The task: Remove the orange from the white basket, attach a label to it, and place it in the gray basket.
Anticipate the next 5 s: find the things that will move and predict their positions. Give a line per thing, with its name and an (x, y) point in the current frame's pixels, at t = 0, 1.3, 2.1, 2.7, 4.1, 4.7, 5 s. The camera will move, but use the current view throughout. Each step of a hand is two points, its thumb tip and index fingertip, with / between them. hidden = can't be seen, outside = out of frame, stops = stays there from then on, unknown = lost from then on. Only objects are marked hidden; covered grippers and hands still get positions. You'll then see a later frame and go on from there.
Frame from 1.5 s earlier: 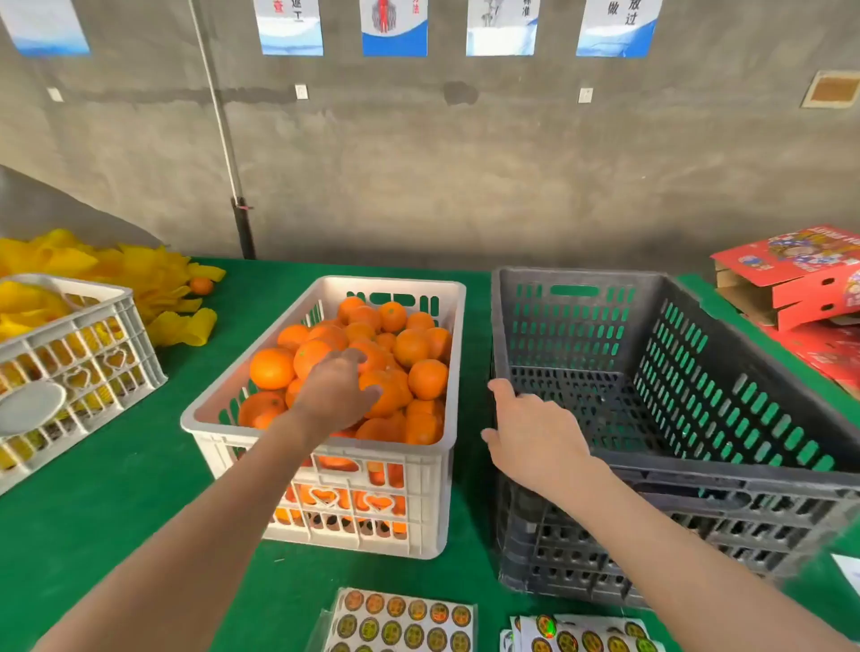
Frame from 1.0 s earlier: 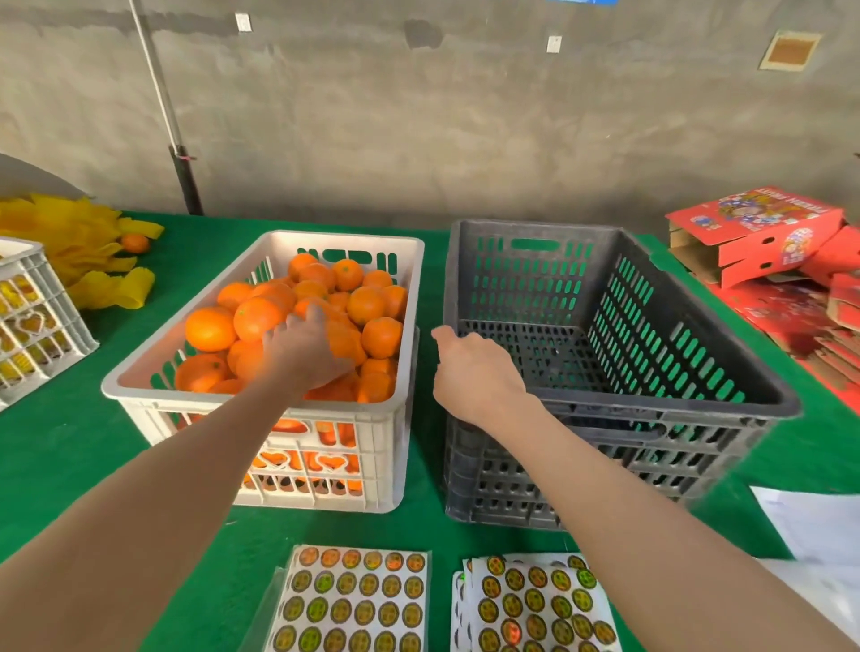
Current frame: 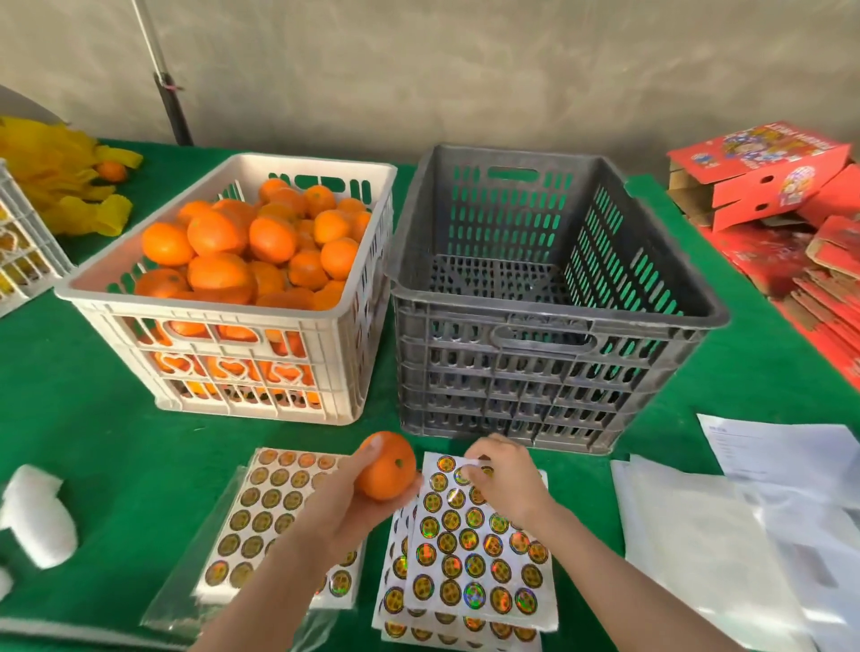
orange: (386, 465) (385, 388) (357, 312) (488, 315) (473, 361) stops
orange: hidden hidden hidden (259, 200) (342, 412) (404, 440) (396, 423)
sheet of round holographic stickers: (480, 542) (415, 487) (415, 487) hidden (470, 551) (450, 536) (440, 525)
round holographic sticker: hidden (420, 389) (375, 337) hidden hidden hidden hidden
left hand: (389, 443)/(390, 447) (353, 350)/(426, 378) (358, 277)/(381, 280) (319, 260)/(313, 246) (379, 421)/(377, 415) (425, 436)/(432, 445) (409, 409)/(432, 418)
right hand: (463, 464)/(464, 461) (428, 382)/(417, 390) (377, 331)/(419, 285) (474, 328)/(467, 306) (442, 478)/(445, 480) (448, 449)/(441, 442) (454, 449)/(441, 442)

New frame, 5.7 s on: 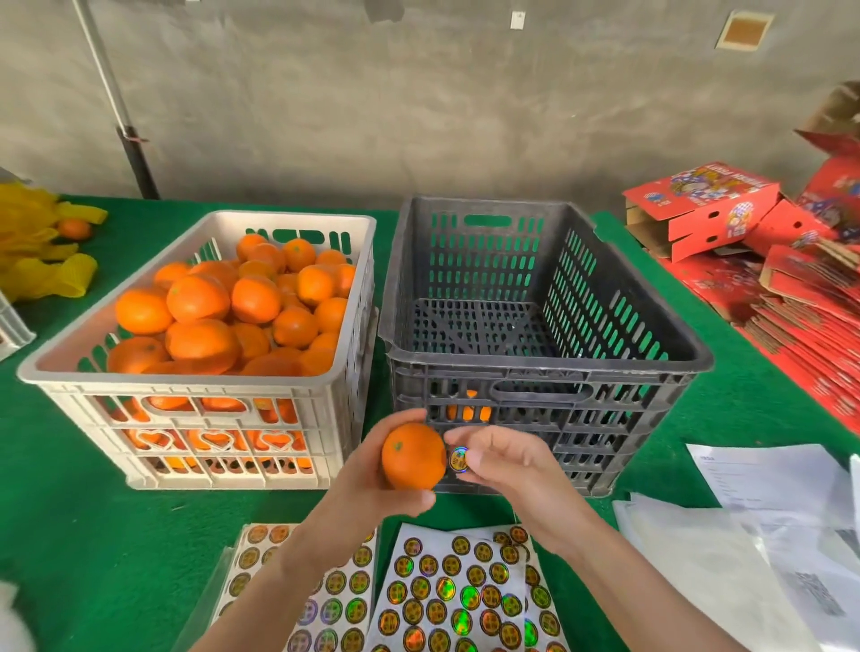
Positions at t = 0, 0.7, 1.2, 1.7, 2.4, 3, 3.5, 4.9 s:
orange: (414, 457) (422, 446) (479, 298) (435, 344) stops
orange: hidden hidden hidden (237, 328) (356, 470) (404, 513) (408, 507) (394, 401)
sheet of round holographic stickers: (454, 598) (454, 598) (454, 598) (454, 598) (447, 623) (460, 626) (456, 599) (427, 543)
round holographic sticker: (460, 458) (442, 456) hidden hidden hidden hidden hidden (423, 345)
left hand: (440, 500)/(427, 416) (422, 417)/(435, 425) (270, 301)/(255, 272) (250, 343)/(243, 296) (360, 470)/(360, 446) (410, 501)/(394, 493) (404, 488)/(401, 488) (394, 410)/(407, 356)
right hand: (455, 460)/(459, 468) (430, 449)/(445, 409) (483, 326)/(473, 293) (501, 364)/(478, 346) (412, 530)/(430, 543) (423, 539)/(428, 534) (444, 499)/(437, 499) (401, 420)/(421, 328)

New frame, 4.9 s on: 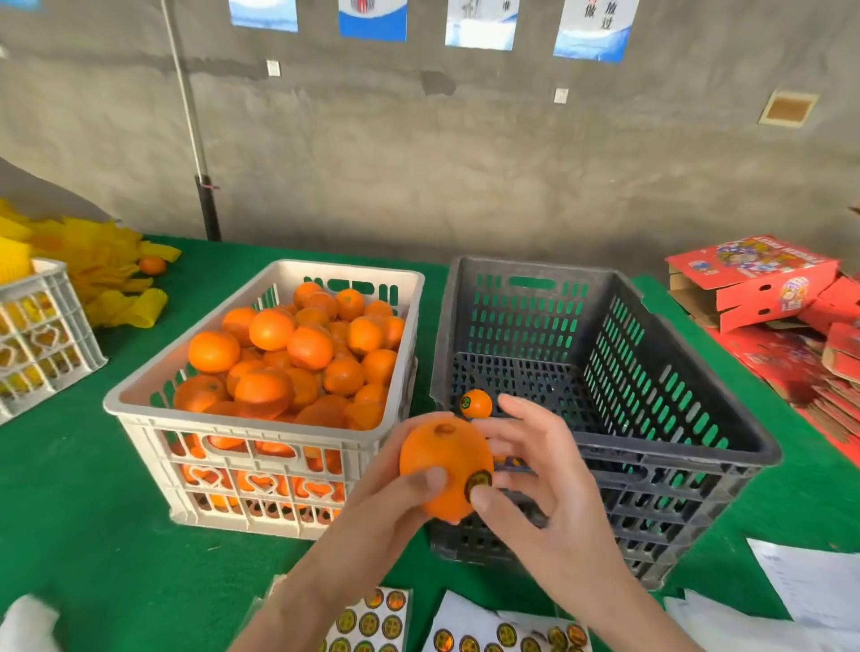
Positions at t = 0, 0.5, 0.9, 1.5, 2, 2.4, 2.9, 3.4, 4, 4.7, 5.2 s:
orange: (446, 467) (542, 396) (537, 437) (530, 494) stops
orange: hidden hidden (327, 404) (351, 440) (413, 583) (462, 581) (455, 575) (458, 543) (446, 477) (528, 440) (527, 407)
orange: (310, 347) (310, 347) (310, 347) (310, 347) (310, 347) (310, 347) (310, 347) (310, 347) (310, 347) (315, 328) (319, 313)
sheet of round holographic stickers: (490, 635) (490, 635) (490, 635) (490, 635) outside outside outside outside stops
round holographic sticker: hidden hidden hidden hidden hidden hidden (497, 591) (480, 554) (466, 493) hidden hidden
right hand: (466, 497)/(487, 404) (543, 421)/(531, 377) unknown

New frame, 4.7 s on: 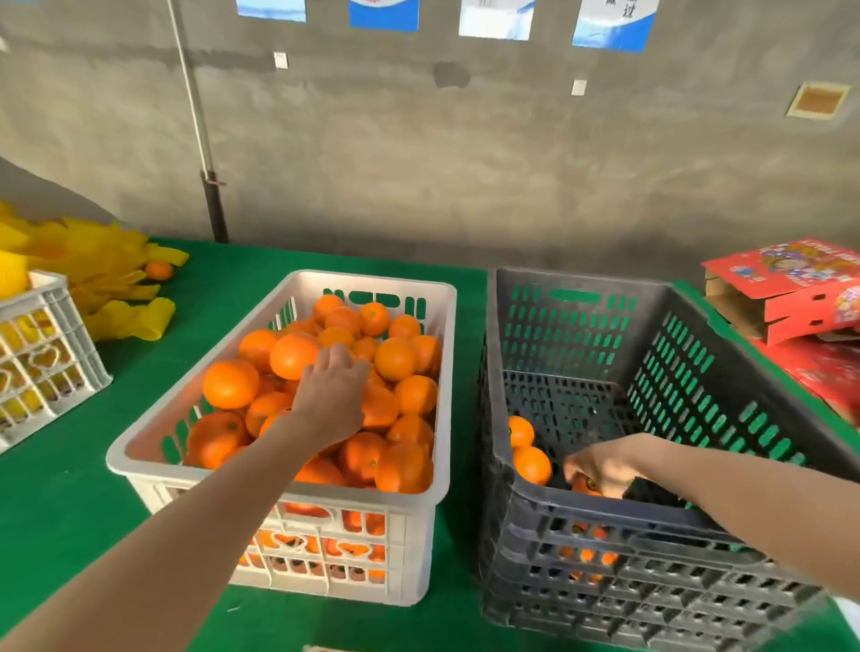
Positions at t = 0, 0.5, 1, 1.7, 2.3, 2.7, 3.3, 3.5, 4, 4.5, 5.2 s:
orange: (587, 484) (584, 444) stops
orange: (348, 360) (354, 345) (461, 548) outside outside (598, 556) (564, 532) (582, 483) (627, 482) (620, 475) (620, 475)
orange: (292, 438) (292, 438) (292, 438) (292, 438) (292, 438) (292, 438) (292, 438) (292, 438) (292, 438) (292, 438) (323, 395)
round holographic sticker: hidden hidden hidden hidden outside (687, 587) (610, 562) (610, 500) hidden hidden hidden
left hand: (356, 403)/(368, 364) (372, 371)/(335, 320) (506, 601)/(454, 501) outside outside (623, 545)/(615, 497) (584, 525)/(576, 474) (586, 436)/(601, 440) (545, 419)/(552, 394) (523, 398)/(528, 383) (354, 413)/(322, 353)
right hand: (606, 496)/(578, 473) (555, 385)/(547, 386) outside outside outside (687, 587)/(669, 588) (595, 555)/(635, 474) (542, 543)/(584, 432) (622, 488)/(609, 471) (535, 383)/(529, 368) (515, 462)/(504, 459)

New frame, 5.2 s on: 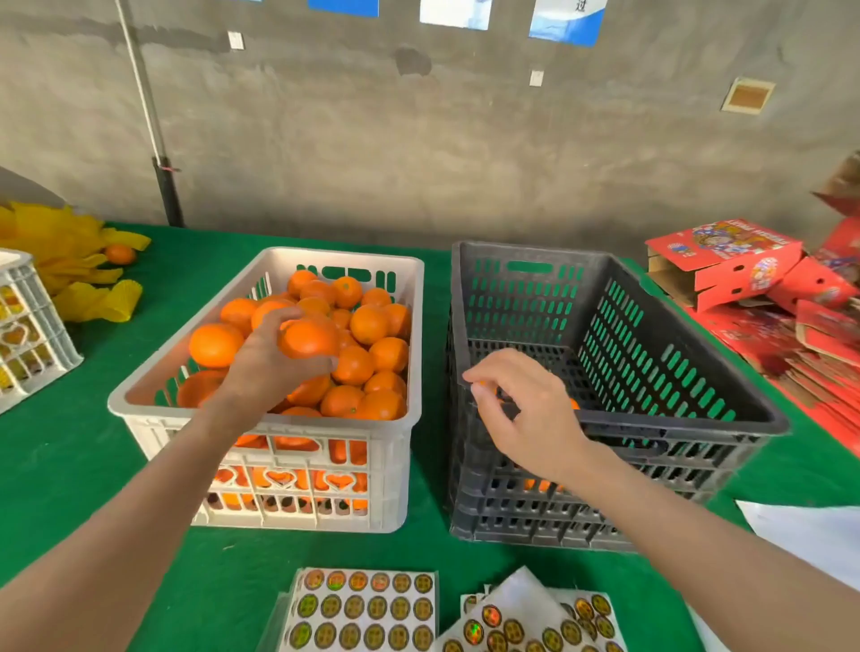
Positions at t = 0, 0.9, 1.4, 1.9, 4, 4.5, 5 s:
orange: (309, 340) (490, 579) (506, 567) (489, 565) (555, 427) (551, 455) (551, 455)
orange: (381, 406) (381, 406) (381, 406) (381, 406) (381, 406) (386, 404) (458, 465)
sheet of round holographic stickers: (511, 622) outside outside (518, 618) (518, 618) (518, 618) outside
left hand: (337, 358)/(305, 308) (508, 580)/(477, 553) (531, 576)/(520, 556) (516, 577)/(496, 547) (486, 329)/(484, 319) (391, 402)/(383, 401) (485, 505)/(434, 420)
right hand: (474, 380)/(465, 380) (531, 555)/(539, 564) (523, 568)/(519, 562) (543, 545)/(550, 557) (529, 413)/(512, 381) (482, 333)/(472, 328) (548, 564)/(527, 554)

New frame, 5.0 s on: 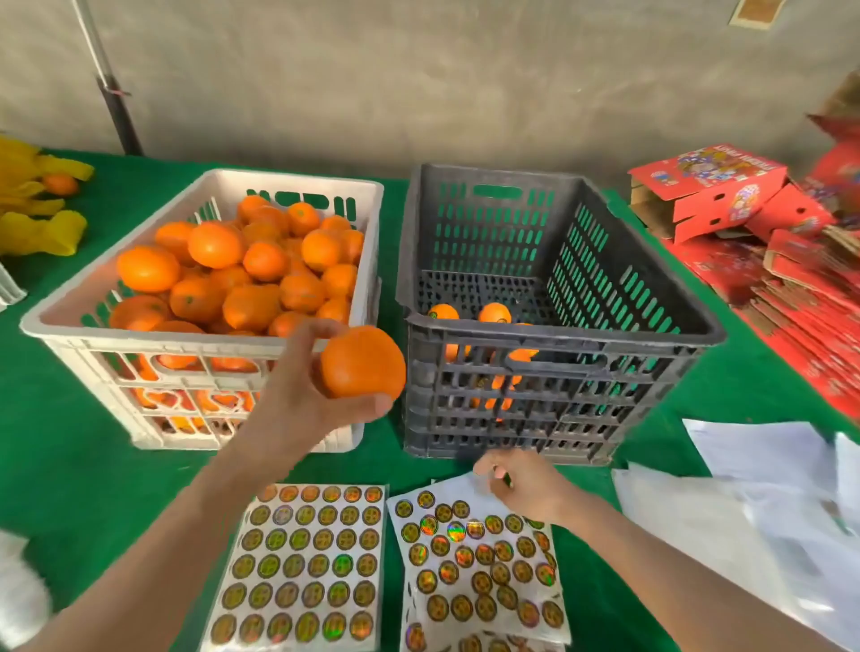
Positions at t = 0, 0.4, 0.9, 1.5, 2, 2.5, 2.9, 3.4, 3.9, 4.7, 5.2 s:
orange: (363, 366) (405, 484) (437, 476) (433, 462) (435, 433) (431, 425) (504, 221) (543, 339) (528, 391) stops
orange: (251, 307) (251, 307) (251, 307) (251, 307) (251, 307) (251, 307) (251, 307) (251, 307) (251, 307) (255, 227) (374, 430)
sheet of round holographic stickers: (473, 554) (476, 570) (482, 569) (476, 558) (476, 558) (476, 558) (476, 558) (476, 558) (476, 558) (476, 558) (486, 576)
round holographic sticker: hidden hidden hidden (480, 454) (455, 439) (443, 442) (519, 247) hidden hidden hidden hidden
left hand: (401, 409)/(355, 329) (430, 485)/(413, 475) (454, 473)/(445, 458) (449, 508)/(441, 425) (433, 404)/(440, 402) (436, 403)/(435, 395) (442, 225)/(454, 229) (462, 283)/(461, 261) (401, 240)/(406, 241) (287, 256)/(250, 193) (399, 480)/(387, 397)
right hand: (491, 474)/(474, 467) (469, 480)/(449, 458) (455, 486)/(455, 484) (479, 453)/(478, 464) (457, 433)/(462, 445) (426, 444)/(451, 374) (460, 266)/(506, 196) (542, 354)/(518, 340) (426, 242)/(424, 230) (368, 255)/(360, 255) (427, 475)/(417, 455)

